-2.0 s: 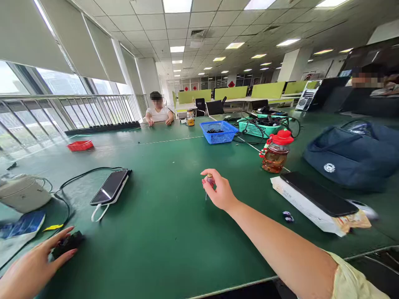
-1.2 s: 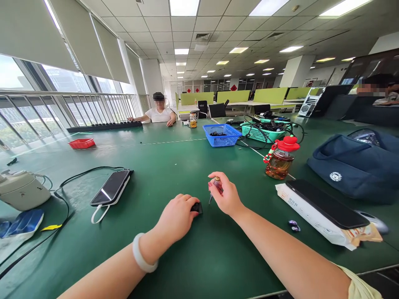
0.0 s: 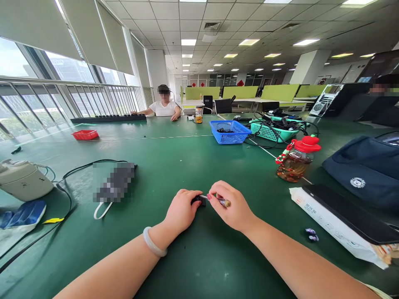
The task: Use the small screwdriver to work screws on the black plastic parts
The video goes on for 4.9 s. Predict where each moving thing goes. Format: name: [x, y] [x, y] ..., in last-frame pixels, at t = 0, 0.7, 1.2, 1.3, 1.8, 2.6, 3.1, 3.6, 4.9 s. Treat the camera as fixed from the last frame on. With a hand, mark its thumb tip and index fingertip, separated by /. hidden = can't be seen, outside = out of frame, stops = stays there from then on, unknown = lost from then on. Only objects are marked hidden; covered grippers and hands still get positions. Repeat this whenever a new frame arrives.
small clear-handled screwdriver: [216, 200] [211, 220] [219, 198] [220, 197] [218, 198] [220, 204] [214, 217] [214, 216] [222, 197]
left hand: [199, 201]/[203, 194] [197, 200]/[203, 193] [198, 201]/[201, 189] [198, 201]/[201, 190] [198, 202]/[200, 186] [198, 202]/[202, 191] stops
right hand: [211, 195]/[212, 202] [204, 220]/[208, 222] [209, 194]/[216, 202] [210, 193]/[217, 201] [216, 195]/[213, 203] [211, 200]/[217, 211] [204, 212]/[210, 220] [204, 211]/[211, 219] [214, 190]/[219, 202]

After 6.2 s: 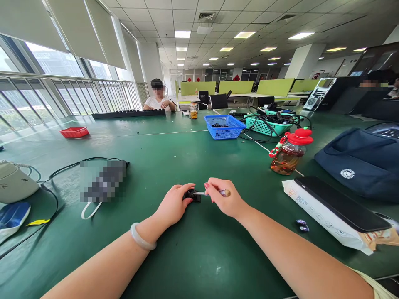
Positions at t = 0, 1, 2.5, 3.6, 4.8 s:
small clear-handled screwdriver: [212, 193] [217, 186] [218, 183] [216, 190] [214, 185]
right hand: [205, 184]/[212, 197] [213, 171]/[214, 189] [212, 167]/[215, 185] [203, 187]/[216, 197] [215, 172]/[216, 181]

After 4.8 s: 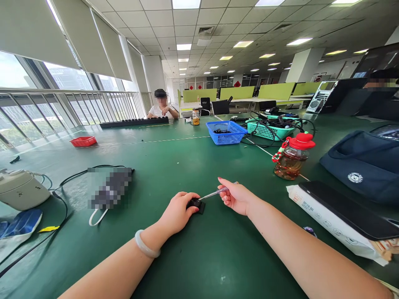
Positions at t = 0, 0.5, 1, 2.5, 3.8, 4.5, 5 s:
small clear-handled screwdriver: [218, 192] [220, 189] [219, 190] [210, 197] [188, 240] [195, 238] [210, 200]
right hand: [218, 178]/[219, 187] [217, 172]/[219, 188] [213, 176]/[218, 191] [208, 195]/[210, 200] [186, 251]/[193, 244] [182, 238]/[196, 240] [203, 194]/[207, 210]

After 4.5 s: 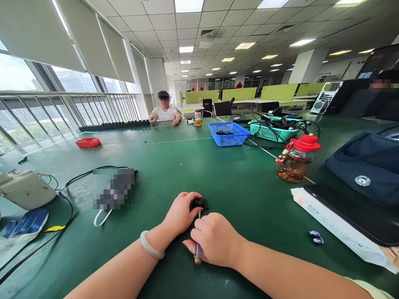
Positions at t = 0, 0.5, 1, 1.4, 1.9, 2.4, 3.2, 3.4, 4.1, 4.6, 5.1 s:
small clear-handled screwdriver: [199, 239] [214, 202] [214, 205] [211, 221] [210, 220] [216, 194] [214, 193] [215, 189] [216, 188] [213, 192] [213, 200]
left hand: [197, 208]/[201, 199] [197, 205]/[201, 197] [196, 205]/[201, 197] [193, 206]/[200, 196] [193, 206]/[200, 194] [195, 206]/[200, 187] [198, 209]/[200, 198] [198, 209]/[201, 197] [198, 210]/[202, 199] [200, 209]/[203, 199] [202, 212]/[205, 201]
right hand: [186, 239]/[200, 242] [207, 195]/[211, 212] [207, 200]/[207, 212] [203, 219]/[210, 225] [203, 217]/[209, 223] [211, 191]/[213, 200] [209, 193]/[211, 195] [212, 190]/[213, 176] [218, 185]/[214, 175] [215, 191]/[208, 184] [218, 198]/[209, 193]

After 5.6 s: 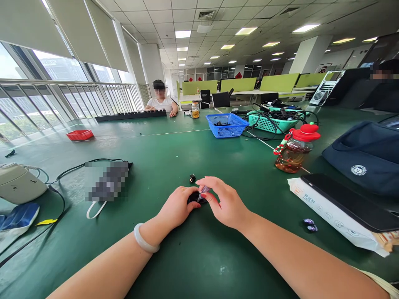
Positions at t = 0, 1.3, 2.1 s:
small clear-handled screwdriver: [204, 191] [210, 177] [220, 176]
left hand: [197, 204]/[201, 194] [185, 192]/[189, 181] [200, 201]/[202, 185]
right hand: [207, 191]/[196, 185] [213, 178]/[211, 180] [225, 172]/[225, 167]

